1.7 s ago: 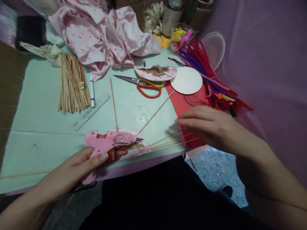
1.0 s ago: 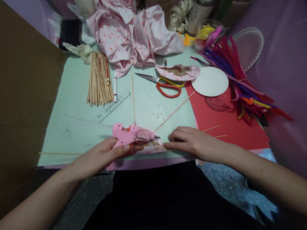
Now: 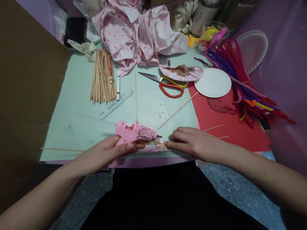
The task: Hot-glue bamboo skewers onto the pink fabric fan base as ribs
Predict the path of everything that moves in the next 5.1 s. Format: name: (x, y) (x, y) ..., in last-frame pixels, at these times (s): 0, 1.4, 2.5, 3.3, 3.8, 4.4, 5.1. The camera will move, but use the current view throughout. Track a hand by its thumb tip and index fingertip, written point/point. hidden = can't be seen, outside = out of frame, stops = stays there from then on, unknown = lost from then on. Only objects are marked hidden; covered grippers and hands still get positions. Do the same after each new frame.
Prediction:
pink hot glue gun: (132, 135) (132, 135) (133, 134) (133, 134) (133, 134) (133, 134) (126, 139)
left hand: (136, 143)/(122, 154) (138, 143)/(123, 155) (139, 143)/(134, 155) (137, 142)/(134, 149) (137, 143)/(136, 149) (139, 142)/(130, 157) (128, 151)/(142, 148)
right hand: (175, 147)/(164, 143) (175, 148)/(167, 147) (173, 147)/(169, 146) (174, 147)/(168, 146) (174, 147)/(168, 146) (191, 133)/(176, 129) (138, 84)/(137, 89)

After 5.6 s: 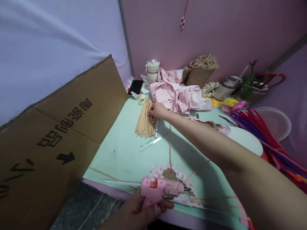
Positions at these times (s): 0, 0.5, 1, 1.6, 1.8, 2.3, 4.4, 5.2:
pink hot glue gun: (158, 190) (155, 192) (154, 195) (165, 192) (164, 182) (175, 181) (191, 182) (193, 180)
bamboo skewer: hidden hidden (153, 114) (208, 141) (245, 149) (257, 186) (273, 200) (275, 201)
left hand: (163, 209)/(170, 202) (158, 211)/(166, 204) (158, 211)/(164, 205) (171, 209)/(176, 198) (174, 196)/(180, 190) (181, 201)/(171, 200) (196, 200)/(192, 200) (203, 197)/(190, 203)

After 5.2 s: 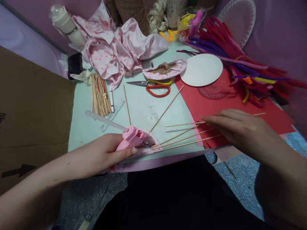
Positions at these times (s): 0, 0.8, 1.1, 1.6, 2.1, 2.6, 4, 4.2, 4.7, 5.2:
pink hot glue gun: (133, 139) (133, 138) (123, 142) (118, 146) (117, 145) (121, 141) stops
bamboo skewer: (214, 120) (215, 121) (213, 120) (190, 127) (189, 128) (189, 128) (186, 129) (185, 128) (187, 129) (189, 127)
left hand: (138, 149)/(133, 158) (141, 146)/(146, 144) (128, 156)/(125, 159) (122, 152)/(126, 165) (121, 151)/(126, 164) (125, 148)/(124, 160) (127, 148)/(133, 152) stops
right hand: (217, 124)/(203, 121) (219, 124)/(204, 122) (215, 123)/(200, 122) (191, 133)/(179, 131) (192, 134)/(177, 133) (191, 133)/(177, 134) (168, 142)/(160, 142) stops

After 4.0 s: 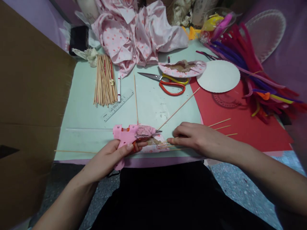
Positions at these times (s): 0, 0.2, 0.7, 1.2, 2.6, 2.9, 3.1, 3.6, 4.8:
left hand: (135, 143)/(139, 147) (134, 142)/(136, 149) (135, 143)/(137, 148) (137, 141)/(139, 149) (134, 143)/(126, 152) unknown
right hand: (178, 143)/(168, 141) (178, 142)/(168, 141) (177, 143)/(170, 142) (176, 143)/(169, 141) (169, 168)/(162, 154) (165, 172)/(166, 142) (177, 149)/(173, 137) (176, 157)/(169, 139) (179, 143)/(170, 140)

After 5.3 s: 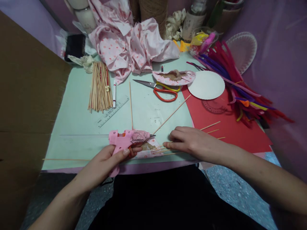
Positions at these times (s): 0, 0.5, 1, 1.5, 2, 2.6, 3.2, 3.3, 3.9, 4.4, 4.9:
left hand: (130, 148)/(130, 155) (131, 147)/(132, 153) (134, 148)/(134, 157) (130, 148)/(132, 154) (132, 147)/(137, 151) (131, 148)/(131, 155) (130, 148)/(131, 155) (131, 148)/(128, 158) (131, 147)/(131, 156) (131, 147)/(129, 156) (132, 147)/(132, 156)

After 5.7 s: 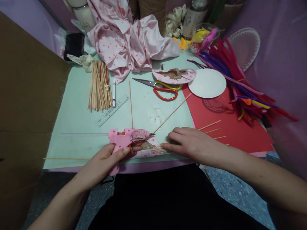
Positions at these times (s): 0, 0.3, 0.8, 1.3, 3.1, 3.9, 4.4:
pink hot glue gun: (125, 139) (125, 139) hidden hidden (99, 150) (94, 153) (98, 149)
bamboo skewer: (188, 134) (186, 134) (184, 135) (181, 137) stops
bamboo skewer: hidden hidden hidden hidden hidden (99, 80) outside
right hand: (171, 147)/(163, 145) (171, 146)/(162, 144) (174, 146)/(163, 143) (207, 121)/(194, 118) unknown

